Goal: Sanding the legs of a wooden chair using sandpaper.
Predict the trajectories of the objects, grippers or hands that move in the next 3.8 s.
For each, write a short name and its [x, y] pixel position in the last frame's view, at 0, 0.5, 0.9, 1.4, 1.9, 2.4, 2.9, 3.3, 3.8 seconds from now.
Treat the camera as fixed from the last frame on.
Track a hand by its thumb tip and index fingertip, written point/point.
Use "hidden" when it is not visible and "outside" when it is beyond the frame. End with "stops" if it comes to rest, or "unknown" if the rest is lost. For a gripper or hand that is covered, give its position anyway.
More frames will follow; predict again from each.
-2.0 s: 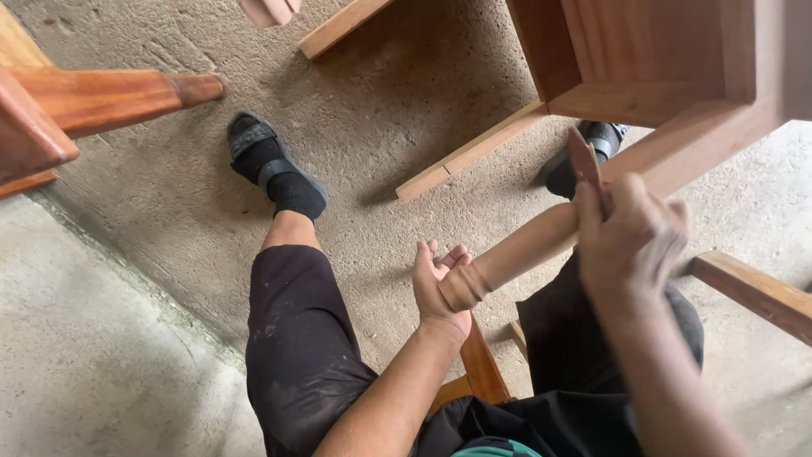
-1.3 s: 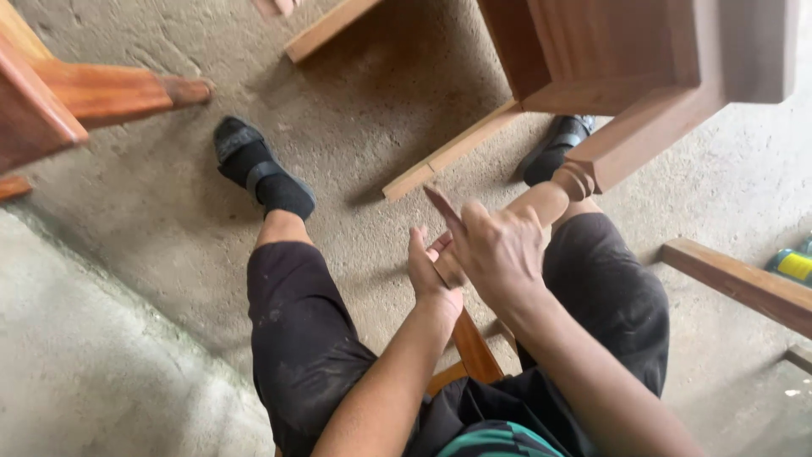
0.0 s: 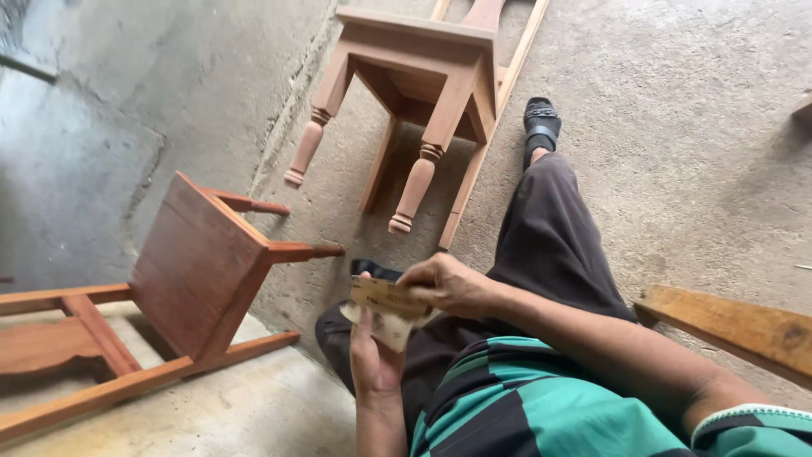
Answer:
folded reddish sandpaper: [384, 306] [359, 265] [356, 226] [368, 211] [376, 213] [381, 235] [383, 249] [346, 221] [372, 198]
left hand: [363, 304]/[368, 277] [378, 261]/[385, 257] [365, 218]/[373, 228] [376, 203]/[372, 214] [381, 211]/[376, 224] [376, 228]/[366, 253] [390, 224]/[377, 243] [345, 212]/[357, 219] [374, 192]/[378, 199]
right hand: [407, 311]/[394, 302] [381, 255]/[383, 254] [411, 107]/[409, 101] [424, 92]/[427, 94] [422, 94]/[424, 96] [379, 180]/[384, 178] [395, 239]/[405, 243] [400, 123]/[403, 123] [409, 120]/[416, 122]

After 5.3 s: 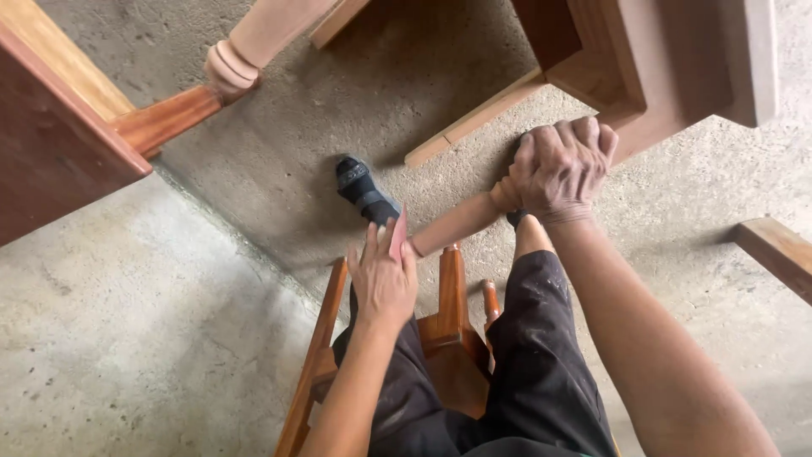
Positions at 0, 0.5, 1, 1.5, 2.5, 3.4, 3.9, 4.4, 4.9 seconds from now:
folded reddish sandpaper: [397, 237] [394, 234] [406, 222] [377, 285] [409, 240] [407, 220] [394, 215] [409, 318] [431, 312]
left hand: [403, 243]/[397, 216] [403, 239]/[391, 217] [411, 227]/[404, 211] [384, 290]/[370, 253] [413, 231]/[403, 207] [408, 220]/[399, 198] [395, 222]/[403, 240] [382, 312]/[413, 300] [410, 303]/[449, 310]
right hand: [532, 136]/[537, 144] [530, 141]/[533, 147] [535, 136]/[538, 146] [535, 141]/[535, 147] [534, 139]/[536, 149] [529, 138]/[534, 152] [523, 131]/[528, 143] [453, 281]/[448, 272] [433, 296]/[426, 294]

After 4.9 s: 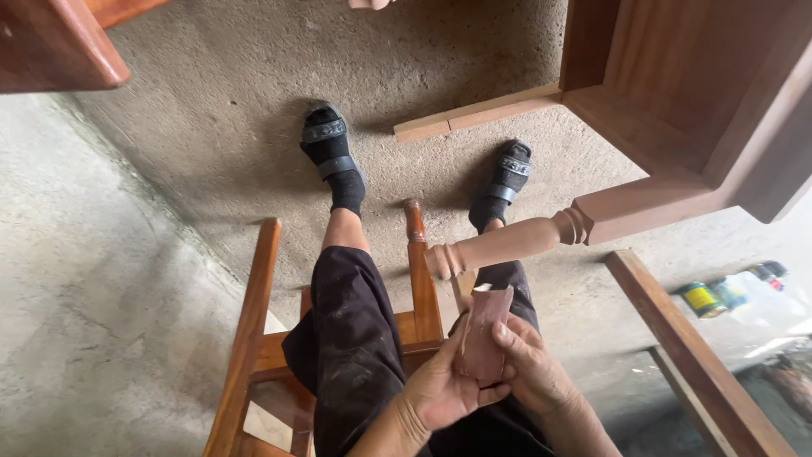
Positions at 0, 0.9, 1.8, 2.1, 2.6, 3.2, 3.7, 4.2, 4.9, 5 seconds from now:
folded reddish sandpaper: [485, 334] [443, 207] [449, 213] [444, 211] [469, 255] [441, 205] [432, 216] [448, 240] [428, 234] [429, 254]
left hand: [458, 319]/[502, 334] [455, 210]/[474, 224] [438, 216]/[444, 214] [439, 214]/[448, 211] [436, 214]/[446, 212] [434, 210]/[445, 211] [430, 208]/[441, 208] [435, 207]/[445, 209] [434, 216]/[462, 220] [418, 216]/[433, 215]
right hand: [503, 322]/[471, 310] [441, 216]/[469, 226] [445, 222]/[475, 237] [442, 224]/[471, 237] [461, 259]/[481, 274] [435, 212]/[460, 216] [431, 230]/[458, 242] [438, 250]/[454, 250] [432, 251]/[436, 233] [439, 263]/[434, 224]

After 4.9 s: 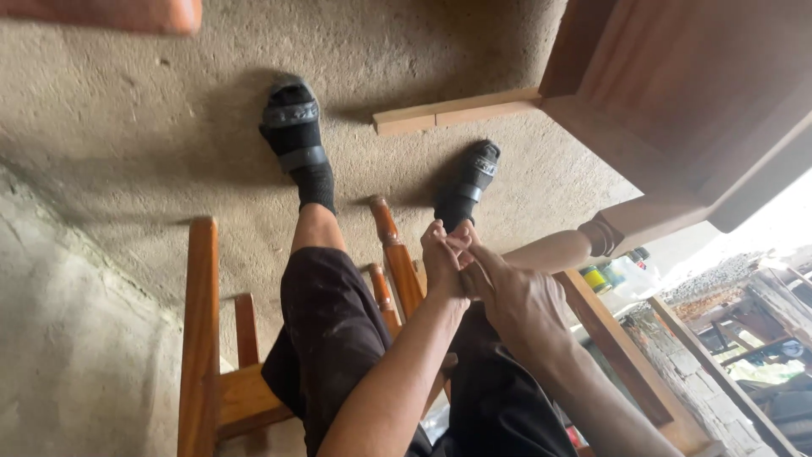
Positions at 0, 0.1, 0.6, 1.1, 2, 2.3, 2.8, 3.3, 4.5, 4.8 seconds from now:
folded reddish sandpaper: [467, 256] [476, 280] [462, 248] [475, 266] [462, 258] [493, 326] [489, 280] [502, 238] [521, 351] [489, 244]
left hand: [434, 226]/[459, 229] [428, 229]/[440, 226] [436, 228]/[461, 232] [432, 224]/[461, 234] [416, 231]/[427, 220] [498, 329]/[475, 289] [502, 289]/[483, 258] [519, 244]/[488, 243] [543, 328]/[526, 289] [504, 258]/[474, 261]
right hand: [474, 276]/[474, 255] [490, 290]/[480, 247] [474, 269]/[472, 252] [490, 295]/[481, 252] [486, 284]/[478, 248] [523, 368]/[513, 315] [587, 345]/[626, 300] [665, 189]/[679, 181] [673, 192]/[665, 194] [678, 198]/[673, 193]

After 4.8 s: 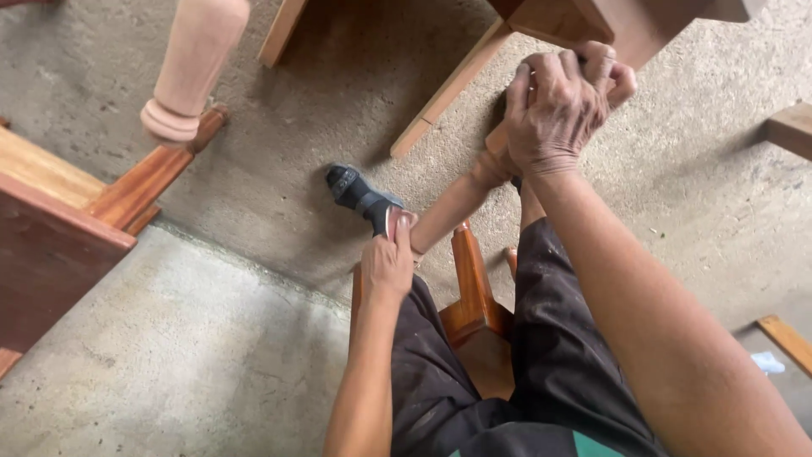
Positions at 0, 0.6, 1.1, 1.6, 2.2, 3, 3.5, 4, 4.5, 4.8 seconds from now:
folded reddish sandpaper: [397, 226] [394, 230] [390, 240] [390, 261] [353, 269] [385, 246] [386, 241] [380, 235] stops
left hand: [401, 233]/[408, 241] [397, 222]/[399, 207] [388, 244]/[391, 221] [397, 287]/[387, 240] [352, 254]/[357, 254] [387, 230]/[383, 243] [393, 232]/[386, 242] [384, 230]/[377, 243] stops

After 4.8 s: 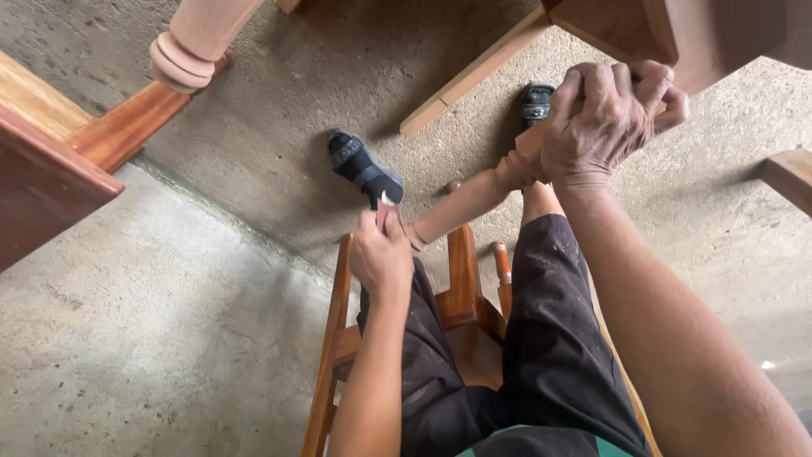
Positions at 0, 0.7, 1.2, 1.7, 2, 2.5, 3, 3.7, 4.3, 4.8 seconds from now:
folded reddish sandpaper: [386, 216] [378, 236] [392, 276] [401, 260] [396, 232] [384, 220] [383, 223] [399, 231] [392, 222] [398, 231]
left hand: [389, 214]/[382, 221] [393, 234]/[380, 238] [393, 264]/[391, 271] [357, 272]/[387, 255] [369, 205]/[414, 184] [368, 198]/[417, 170] [360, 206]/[414, 175] [347, 199]/[412, 163] [349, 206]/[404, 176] [345, 206]/[405, 172]
right hand: [582, 87]/[575, 88] [576, 86]/[574, 85] [550, 114]/[558, 105] [432, 302]/[410, 259] [422, 271]/[405, 223] [400, 240]/[399, 222] [390, 238]/[393, 216] [417, 269]/[412, 229] [410, 249]/[409, 213] [408, 257]/[407, 225]

